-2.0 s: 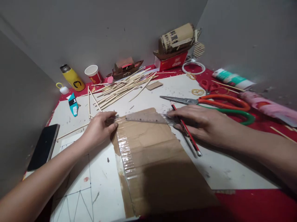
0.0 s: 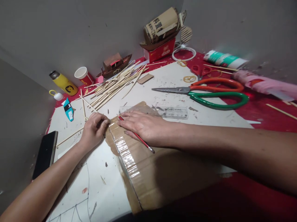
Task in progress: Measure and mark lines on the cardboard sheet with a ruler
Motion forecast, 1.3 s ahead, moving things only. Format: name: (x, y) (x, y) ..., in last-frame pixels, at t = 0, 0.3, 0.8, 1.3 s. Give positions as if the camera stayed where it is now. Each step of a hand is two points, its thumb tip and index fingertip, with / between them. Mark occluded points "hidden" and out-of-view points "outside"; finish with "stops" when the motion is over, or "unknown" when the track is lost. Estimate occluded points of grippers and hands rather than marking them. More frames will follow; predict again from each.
left hand: (108, 121)/(108, 124) (108, 120)/(107, 123) (114, 127)/(116, 123) (109, 127)/(115, 127)

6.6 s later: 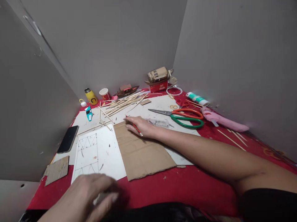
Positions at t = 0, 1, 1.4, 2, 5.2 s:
clear plastic ruler: (155, 122) (138, 116) (128, 109) (136, 104) hidden
red pencil: (135, 127) (148, 111) (142, 115) (146, 113) hidden
left hand: (114, 194)/(119, 190) (130, 118)/(130, 117) (115, 109)/(115, 109) (141, 156)/(142, 134) unknown
right hand: (126, 126)/(122, 122) (138, 103)/(135, 104) (135, 115)/(133, 108) (138, 110)/(139, 109) unknown

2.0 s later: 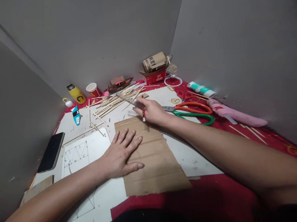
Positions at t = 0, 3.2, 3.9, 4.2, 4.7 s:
brown cardboard sheet: (148, 157) hidden (165, 161) (160, 171) (153, 155)
clear plastic ruler: (131, 102) hidden (129, 113) (126, 118) (127, 111)
red pencil: (144, 112) hidden (147, 112) (139, 118) (141, 115)

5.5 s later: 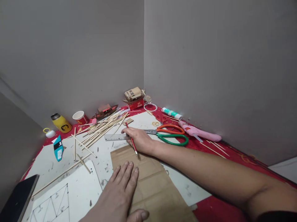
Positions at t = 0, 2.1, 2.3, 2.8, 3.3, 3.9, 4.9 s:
clear plastic ruler: (119, 137) (117, 144) (117, 142) (136, 155) (131, 161) (137, 163) (137, 164)
red pencil: (132, 139) (129, 145) (130, 142) (155, 151) (153, 161) (159, 151) (161, 147)
left hand: (144, 216)/(140, 170) outside/(165, 205) outside/(158, 189) outside/(158, 189) (148, 214)/(150, 192) (120, 163)/(114, 146) (122, 159)/(124, 152)
right hand: (129, 139)/(122, 134) (128, 142)/(125, 143) (126, 141)/(123, 139) (144, 156)/(137, 146) (141, 162)/(135, 154) (146, 153)/(142, 138) (145, 151)/(139, 133)

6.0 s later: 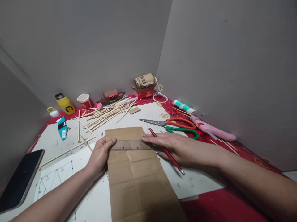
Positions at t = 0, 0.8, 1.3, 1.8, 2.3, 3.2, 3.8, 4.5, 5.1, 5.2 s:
brown cardboard sheet: (137, 175) (135, 172) (136, 173) (137, 164) (138, 155) (140, 164) (141, 157) (141, 159) (140, 153) (124, 139)
clear plastic ruler: (131, 145) (129, 142) (130, 141) (129, 133) (128, 126) (133, 132) (131, 127) (132, 125) (127, 116) (112, 114)
red pencil: (167, 152) (165, 147) (164, 147) (182, 140) (187, 132) (192, 123) (184, 122) (178, 137) (198, 127) (232, 118)
left hand: (119, 139)/(119, 140) (112, 133)/(113, 135) (122, 141)/(121, 136) (119, 137)/(118, 134) (116, 135)/(113, 127) (121, 142)/(123, 134) (118, 137)/(117, 132) (118, 137)/(115, 129) (112, 133)/(109, 130) (108, 130)/(104, 128)
right hand: (156, 150)/(141, 142) (158, 144)/(142, 141) (156, 142)/(142, 140) (162, 131)/(155, 124) (163, 119)/(159, 128) (168, 114)/(164, 112) (165, 115)/(159, 115) (155, 128)/(164, 140) (174, 112)/(183, 127) (190, 104)/(198, 121)

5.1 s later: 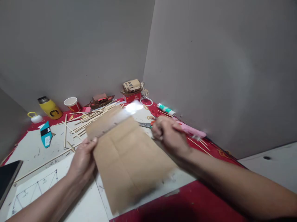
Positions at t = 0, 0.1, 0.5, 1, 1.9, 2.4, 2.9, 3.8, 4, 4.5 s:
brown cardboard sheet: (128, 155) (112, 143) (126, 160) (127, 168) (135, 178) stops
clear plastic ruler: (116, 120) (100, 118) (118, 132) (119, 139) (122, 145) (125, 146) (125, 148) (128, 152) stops
red pencil: (175, 128) (199, 119) (175, 167) (151, 144) (151, 148) (152, 147) (143, 144) (161, 142) (167, 140) (164, 135)
left hand: (100, 137)/(98, 134) (96, 134)/(93, 133) (107, 140)/(108, 134) (112, 144)/(113, 137) (106, 148)/(102, 135) (128, 181)/(125, 153) (128, 180)/(126, 155) (132, 194)/(128, 160) stops
right hand: (156, 115)/(164, 128) (168, 108)/(175, 123) (151, 161)/(143, 162) (143, 143)/(132, 139) (145, 145)/(133, 144) (146, 145)/(134, 143) (135, 143)/(128, 132) (144, 130)/(137, 127) (151, 127)/(137, 125) (143, 126)/(142, 130)

